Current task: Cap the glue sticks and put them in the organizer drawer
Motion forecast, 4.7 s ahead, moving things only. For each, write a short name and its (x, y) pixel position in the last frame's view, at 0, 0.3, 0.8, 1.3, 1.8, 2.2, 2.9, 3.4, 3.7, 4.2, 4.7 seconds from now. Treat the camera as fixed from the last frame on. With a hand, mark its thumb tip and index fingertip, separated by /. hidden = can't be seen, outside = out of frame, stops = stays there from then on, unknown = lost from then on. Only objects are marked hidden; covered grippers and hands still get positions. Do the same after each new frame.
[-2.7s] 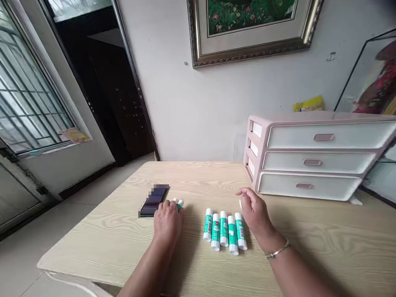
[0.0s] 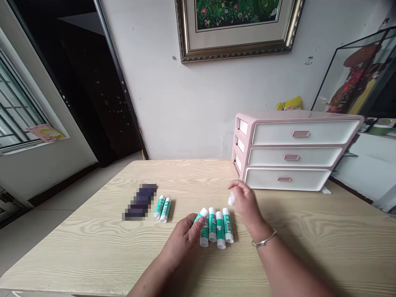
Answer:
green and white glue stick: (200, 218) (182, 201) (172, 205) (174, 210) stops
green and white glue stick: (204, 233) (204, 233) (204, 233) (204, 233) (206, 226) (202, 218) (220, 216) (199, 216) (186, 203) (179, 204) (180, 212)
small white cap: hidden hidden hidden hidden hidden hidden hidden (244, 188) (252, 184) hidden hidden
left hand: (205, 215)/(204, 230) (184, 204)/(180, 207) (171, 206)/(168, 201) (197, 214)/(194, 214) (208, 224)/(202, 223) (199, 222)/(196, 223) (215, 217)/(213, 230) (196, 214)/(195, 218) (179, 212)/(181, 206) (176, 211)/(176, 209) (216, 225)/(217, 218)
right hand: (233, 188)/(227, 189) (233, 186)/(227, 186) (236, 183)/(232, 186) (243, 191)/(242, 186) (235, 190)/(233, 189) (218, 194)/(216, 197) (213, 203)/(208, 203) (247, 180)/(241, 181) (248, 184)/(247, 185) (241, 193)/(239, 193) (230, 189)/(227, 189)

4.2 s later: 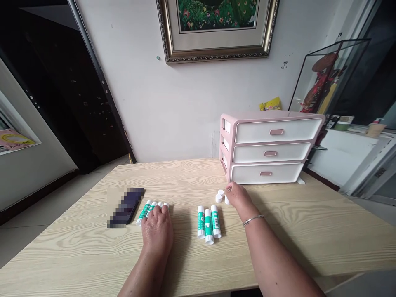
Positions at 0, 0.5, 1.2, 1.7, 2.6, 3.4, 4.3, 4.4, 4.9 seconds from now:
green and white glue stick: (165, 206) (160, 213) stops
green and white glue stick: (200, 222) (200, 217) (199, 206) (202, 216) (176, 210) (166, 215) stops
green and white glue stick: (209, 226) (209, 226) (209, 226) (209, 226) (209, 226) (209, 226) (203, 214) (204, 215) (205, 230)
small white cap: hidden hidden hidden hidden (239, 182) hidden (232, 196) stops
left hand: (164, 214)/(165, 211) (204, 223)/(206, 216) (195, 215)/(198, 207) (208, 217)/(206, 228) (176, 211)/(174, 212) (202, 221)/(198, 221) (206, 217)/(203, 217) (210, 217)/(206, 223) (203, 216)/(211, 230)
right hand: (227, 190)/(226, 191) (217, 187)/(215, 187) (201, 192)/(202, 202) (203, 205)/(197, 206) (237, 184)/(238, 183) (233, 186)/(230, 182) (203, 202)/(199, 204) (204, 204)/(198, 204) (203, 206)/(198, 209)

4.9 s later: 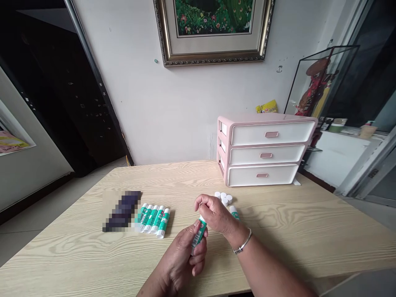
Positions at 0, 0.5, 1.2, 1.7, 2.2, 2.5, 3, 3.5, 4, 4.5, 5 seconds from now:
green and white glue stick: (199, 233) (186, 223) (176, 216) (173, 217) (172, 217) (172, 217) (173, 218) (172, 217) (173, 216) (172, 216) (169, 227)
green and white glue stick: (235, 214) (235, 214) (235, 214) (235, 214) (235, 214) (235, 214) hidden hidden hidden (250, 223) hidden
small white cap: (224, 201) (224, 201) (220, 201) (216, 208) (214, 208) (215, 209) (227, 212) (219, 211) (218, 207) stops
left hand: (199, 218)/(207, 233) (187, 224)/(185, 230) (175, 220)/(174, 216) (174, 221)/(173, 216) (174, 224)/(175, 221) (174, 224)/(175, 222) (173, 224)/(176, 221) (173, 224)/(175, 221) (174, 224)/(176, 221) (177, 226)/(180, 220) (207, 260)/(207, 243)

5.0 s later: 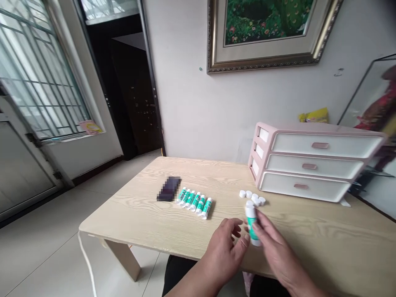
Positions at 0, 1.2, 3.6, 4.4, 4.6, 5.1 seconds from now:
green and white glue stick: (207, 208) (207, 208) (207, 208) (207, 208) (215, 217) (222, 224)
green and white glue stick: (252, 224) (241, 257) hidden (218, 210) (226, 212) (219, 201)
left hand: (246, 234)/(243, 224) (254, 259)/(253, 276) (192, 196)/(188, 188) (207, 204)/(204, 196) (208, 210)/(212, 202) (211, 215)/(213, 198)
right hand: (253, 220)/(246, 207) (244, 242)/(237, 245) unknown

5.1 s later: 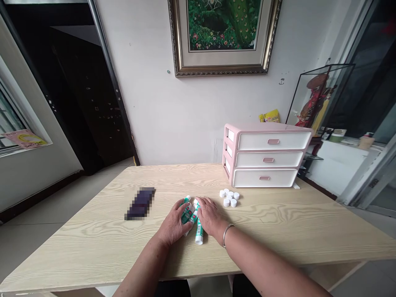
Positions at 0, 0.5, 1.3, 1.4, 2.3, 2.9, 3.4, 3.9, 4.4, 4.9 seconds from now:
left hand: (188, 223)/(190, 204) (187, 215)/(186, 202) (180, 186)/(182, 185) (176, 177)/(185, 182) (161, 162)/(170, 186) (152, 165)/(167, 188) (157, 167)/(166, 194) stops
right hand: (200, 207)/(195, 198) (203, 204)/(201, 197) (205, 186)/(201, 187) (206, 176)/(200, 183) (220, 155)/(216, 178) (223, 159)/(215, 181) (221, 160)/(219, 186) (218, 161)/(215, 186) stops

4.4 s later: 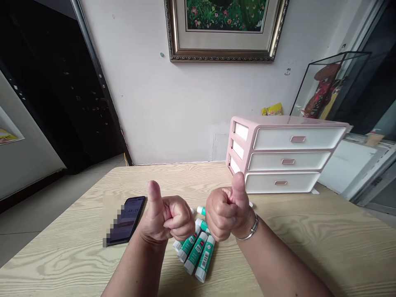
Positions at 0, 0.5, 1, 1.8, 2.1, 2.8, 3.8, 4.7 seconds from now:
green and white glue stick: (186, 224) (186, 224) (186, 224) (186, 224) (186, 224) (192, 217) (190, 219) (201, 214)
small white cap: (239, 216) (239, 216) (239, 216) (239, 216) (238, 215) (236, 213) (236, 214) (224, 199)
left hand: (149, 180)/(163, 222) (147, 180)/(162, 222) (147, 178)/(162, 218) (183, 201)/(178, 209) (184, 217)/(181, 218) (186, 216)/(184, 220) (189, 216)/(184, 216) (199, 211)/(198, 208)
right hand: (236, 167)/(235, 206) (238, 167)/(235, 205) (236, 167)/(232, 204) (240, 180)/(242, 188) (239, 209)/(234, 204) (239, 213)/(233, 210) (237, 215)/(234, 212) (222, 198)/(218, 194)

